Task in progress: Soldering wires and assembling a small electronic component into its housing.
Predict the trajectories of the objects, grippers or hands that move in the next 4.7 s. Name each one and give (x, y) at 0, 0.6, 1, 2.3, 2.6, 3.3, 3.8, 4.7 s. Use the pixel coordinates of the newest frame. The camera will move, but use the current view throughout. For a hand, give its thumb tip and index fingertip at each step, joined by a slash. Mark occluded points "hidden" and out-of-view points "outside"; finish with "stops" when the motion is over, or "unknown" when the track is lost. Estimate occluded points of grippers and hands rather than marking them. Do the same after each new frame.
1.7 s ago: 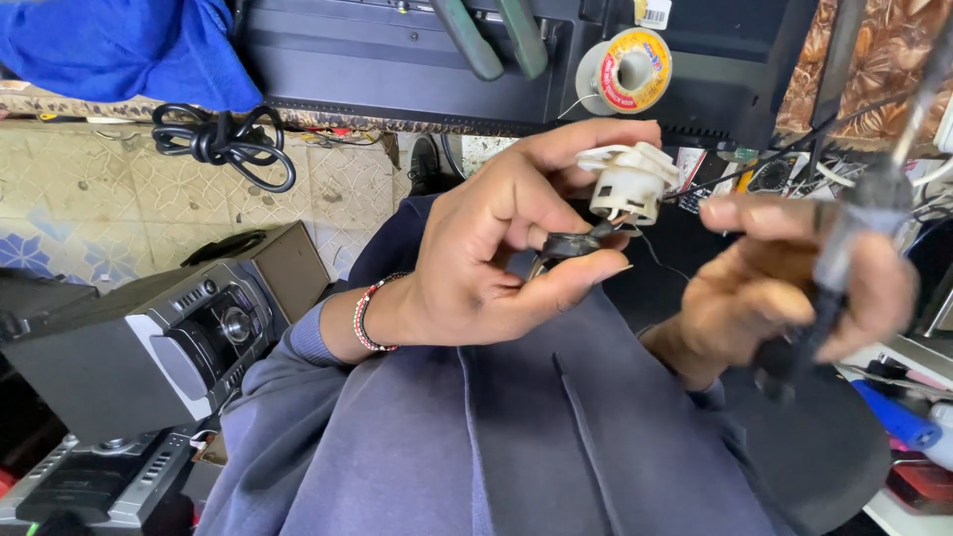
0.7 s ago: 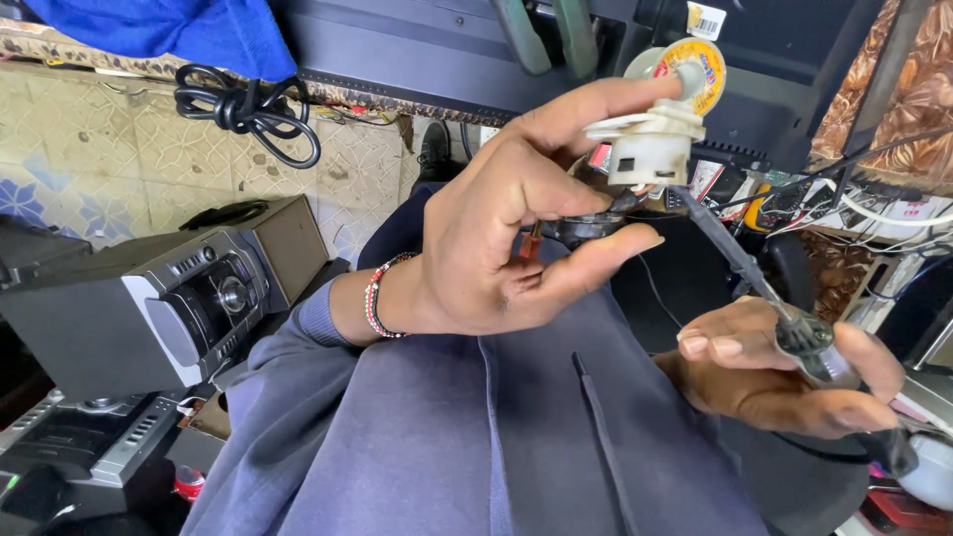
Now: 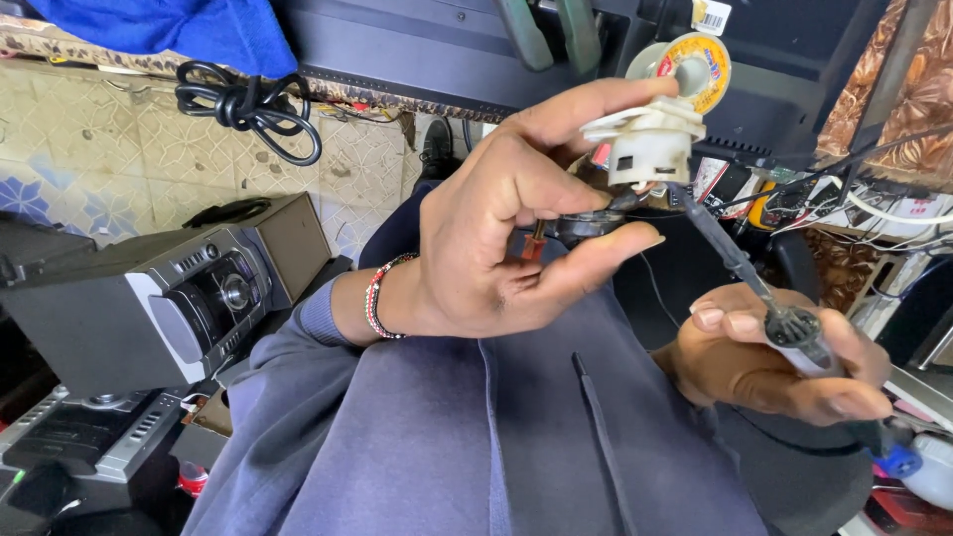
soldering iron: (791, 326) (787, 345) (786, 346) (798, 335) (789, 340) (784, 341) (785, 338) (860, 357)
left hand: (644, 233)/(572, 220) (639, 244)/(576, 213) (634, 237)/(578, 212) (635, 231)/(577, 214) (632, 228)/(573, 211) (631, 217)/(564, 208) (632, 214)/(557, 209) (624, 211)/(598, 194)
right hand: (736, 297)/(872, 396) (767, 326)/(867, 425) (757, 311)/(874, 432) (781, 290)/(910, 426) (740, 307)/(877, 417) (809, 335)/(872, 420) (808, 373)/(867, 355) (876, 427)/(876, 401)

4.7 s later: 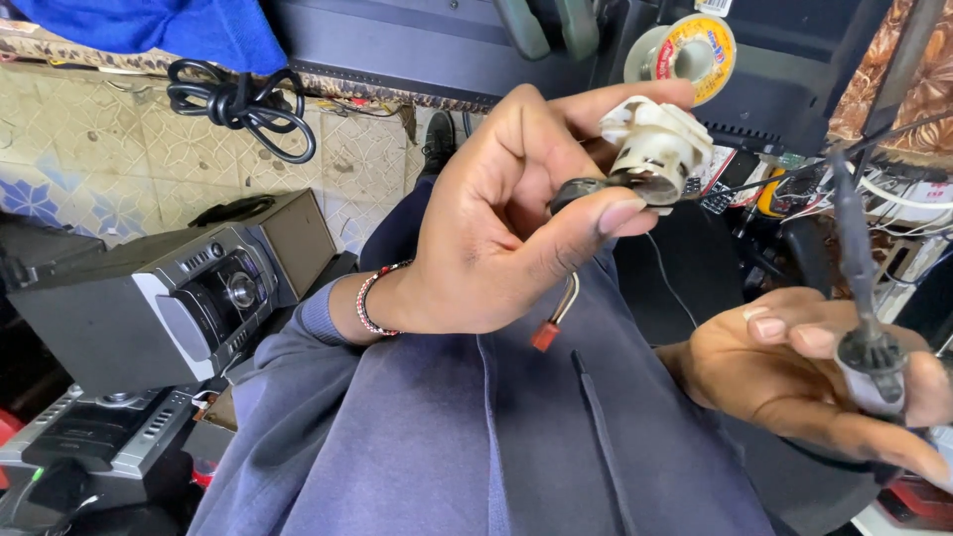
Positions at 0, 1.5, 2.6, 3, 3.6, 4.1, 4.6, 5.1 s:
white plastic housing with wired black component: (655, 158) (716, 218) (717, 200) (699, 207) (718, 217) (676, 163) stops
soldering iron: (871, 350) (827, 189) (807, 214) (810, 187) (862, 191) outside (870, 377) (855, 366)
left hand: (618, 205)/(591, 187) (680, 259)/(649, 236) (681, 218)/(684, 189) (671, 216)/(662, 202) (675, 220)/(733, 139) (633, 194)/(655, 147) (639, 199)/(646, 152) (636, 203)/(644, 152)
right hand: (887, 422)/(888, 396) (708, 264)/(808, 239) (680, 223)/(752, 259) (685, 246)/(768, 244) (731, 269)/(844, 255) (897, 412)/(829, 305) (939, 496)/(875, 380) (912, 486)/(875, 358)

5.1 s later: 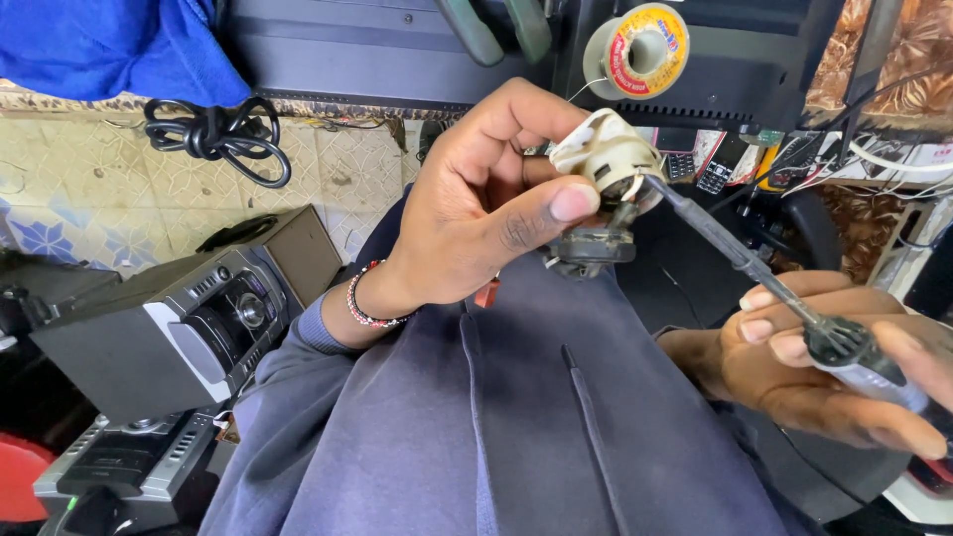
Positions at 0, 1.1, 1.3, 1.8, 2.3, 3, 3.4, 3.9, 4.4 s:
soldering iron: (835, 341) (827, 337) (832, 338) (829, 338) (828, 339) (818, 344) stops
right hand: (898, 461)/(855, 331) (864, 403)/(931, 381) (880, 428)/(912, 352) (857, 408)/(932, 399) (881, 436)/(902, 340) (893, 441)/(865, 338) (888, 439)/(834, 324) (887, 443)/(863, 336) (887, 440)/(850, 340)

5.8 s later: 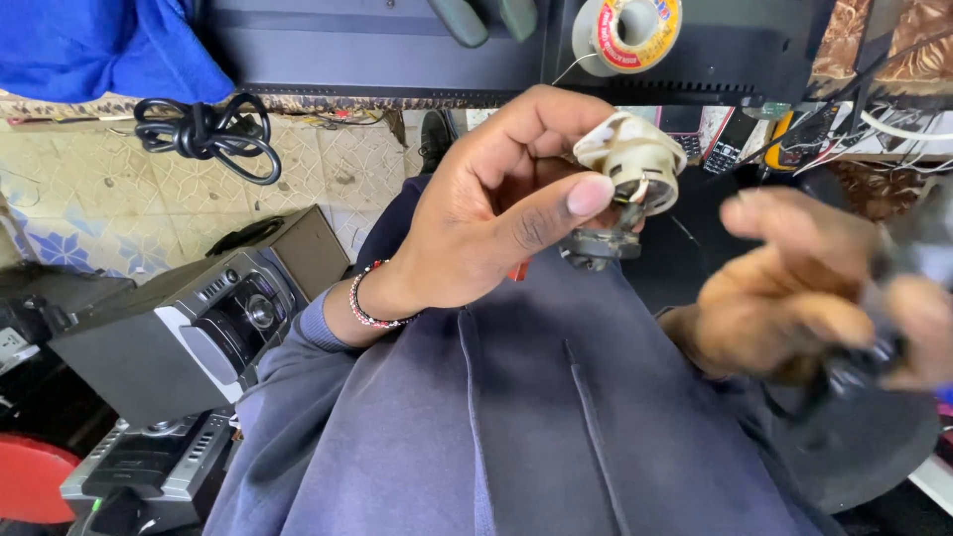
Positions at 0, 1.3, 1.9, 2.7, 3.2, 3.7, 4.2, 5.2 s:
white plastic housing with wired black component: (637, 167) (630, 165) (643, 140) (622, 150) (642, 138) (622, 137) (604, 142) (617, 156)
soldering iron: (911, 253) (788, 99) (818, 85) (787, 93) (814, 62) (771, 53) (758, 76) (765, 66)
left hand: (592, 193)/(622, 139) (605, 197)/(625, 119) (619, 211)/(602, 144) (602, 170)/(573, 168) (630, 207)/(584, 132) (575, 174)/(592, 99) (556, 156)/(574, 120) (594, 197)/(643, 64)
right hand: (835, 301)/(845, 262) (666, 211)/(756, 184) (668, 178)/(754, 167) (656, 182)/(748, 171) (686, 159)/(775, 144) (657, 160)/(745, 134) (635, 178)/(720, 155) (661, 196)/(739, 154)

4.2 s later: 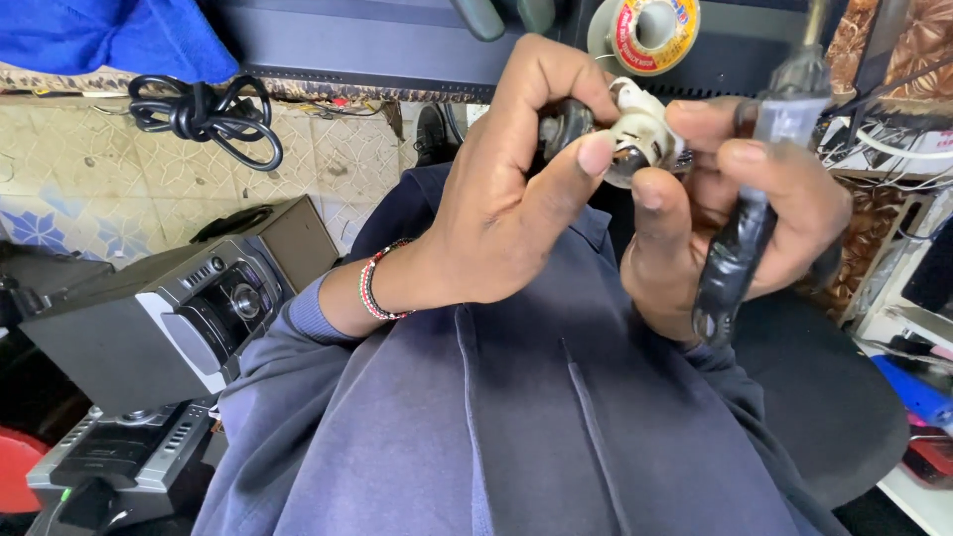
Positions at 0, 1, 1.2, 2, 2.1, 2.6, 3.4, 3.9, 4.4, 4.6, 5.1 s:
white plastic housing with wired black component: (637, 137) (648, 153) (623, 96) (604, 129) (598, 139) (604, 143) (586, 137) (567, 126) (577, 144) (587, 130) (593, 146)
soldering iron: (800, 77) (811, 66) (833, 125) (758, 120) (749, 147) (694, 220) (689, 223) (743, 202) (937, 28) (892, 236) (909, 232)
left hand: (595, 147)/(605, 114) (623, 193)/(675, 61) (609, 153)/(631, 18) (576, 172)/(633, 87) (571, 177)/(624, 102) (580, 185)/(633, 100) (566, 171)/(610, 104) (562, 169)/(598, 85) (591, 176)/(622, 113) (603, 168)/(631, 99) (603, 180)/(634, 98)
right hand: (663, 176)/(754, 156) (695, 194)/(775, 155) (596, 264)/(754, 191) (638, 231)/(668, 185) (611, 231)/(665, 197) (613, 204)/(616, 253) (586, 203)/(613, 260) (634, 269)/(681, 259) outside outside outside/(944, 333)

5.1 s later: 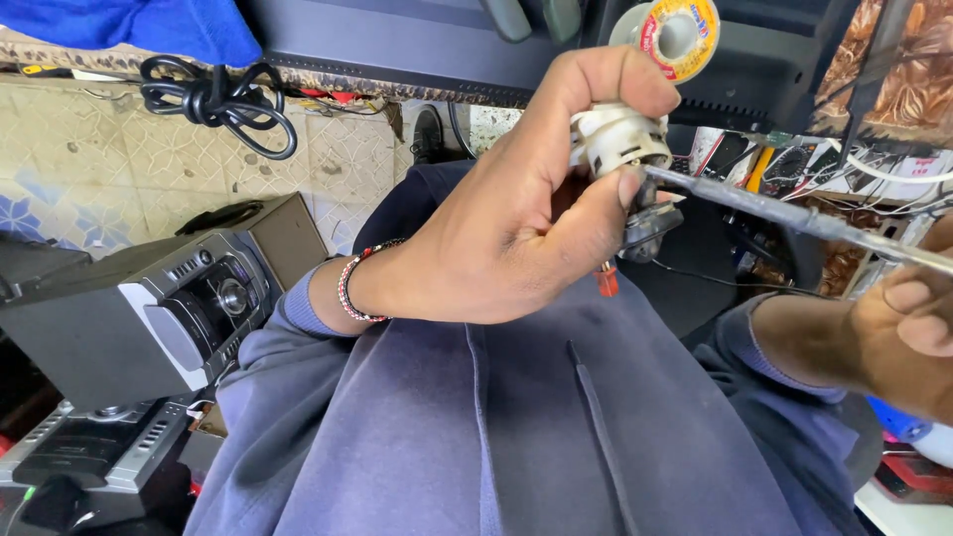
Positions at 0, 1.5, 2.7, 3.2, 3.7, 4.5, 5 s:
white plastic housing with wired black component: (622, 143) (623, 159) (635, 163) (640, 182) (641, 197) (649, 192) (648, 233)
soldering iron: (893, 249) (895, 258) (905, 266) (901, 268) (899, 270) outside hidden
left hand: (631, 176)/(664, 99) (626, 186)/(666, 127) (636, 197)/(677, 138) (640, 209)/(691, 154) (643, 225)/(690, 172) (646, 220)/(683, 177) (650, 315)/(678, 212)
right hand: outside/(923, 346) (952, 262)/(913, 274) outside/(898, 305) unknown

